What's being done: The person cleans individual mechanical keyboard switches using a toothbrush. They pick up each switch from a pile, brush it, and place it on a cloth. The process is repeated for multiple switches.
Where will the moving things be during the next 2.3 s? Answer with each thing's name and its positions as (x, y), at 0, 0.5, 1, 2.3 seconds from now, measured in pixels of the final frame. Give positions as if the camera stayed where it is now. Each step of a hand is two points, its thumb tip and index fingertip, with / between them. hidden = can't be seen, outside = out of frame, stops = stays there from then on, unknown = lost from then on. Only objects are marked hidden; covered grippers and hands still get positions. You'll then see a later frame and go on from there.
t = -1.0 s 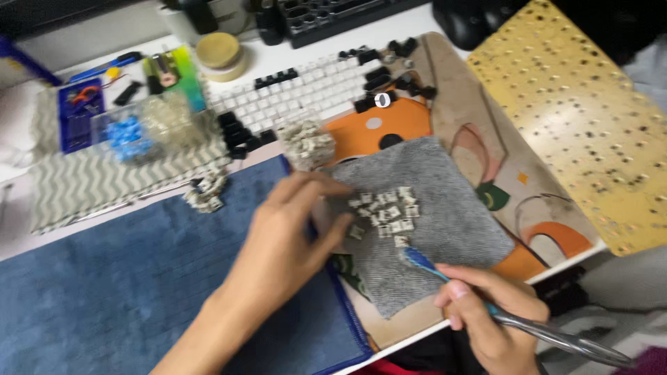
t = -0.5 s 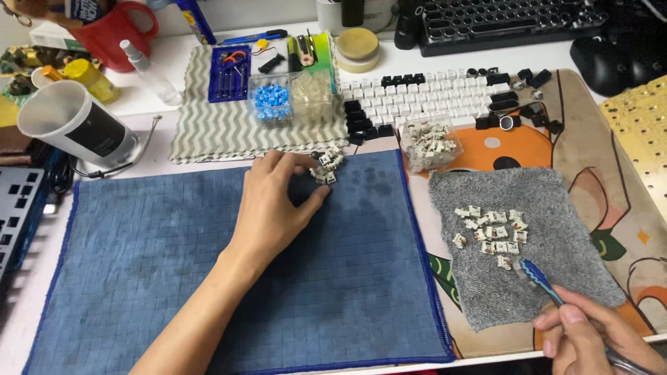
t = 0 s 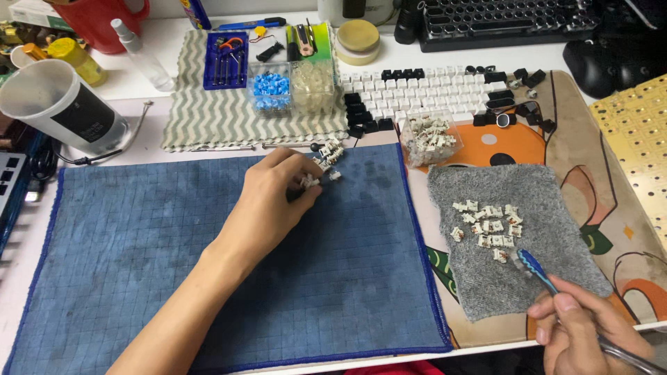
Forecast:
blue and gray toothbrush: (578, 317) (537, 337) (503, 356) (508, 358)
white keyboard switch: (310, 182) (382, 265) (421, 304) (430, 287)
left hand: (316, 191)/(319, 179) (390, 280)/(388, 239) (436, 326)/(403, 212) (423, 303)/(436, 279)
right hand: (562, 291)/(559, 272) (519, 328)/(507, 297) (486, 342)/(468, 318) (485, 343)/(485, 318)

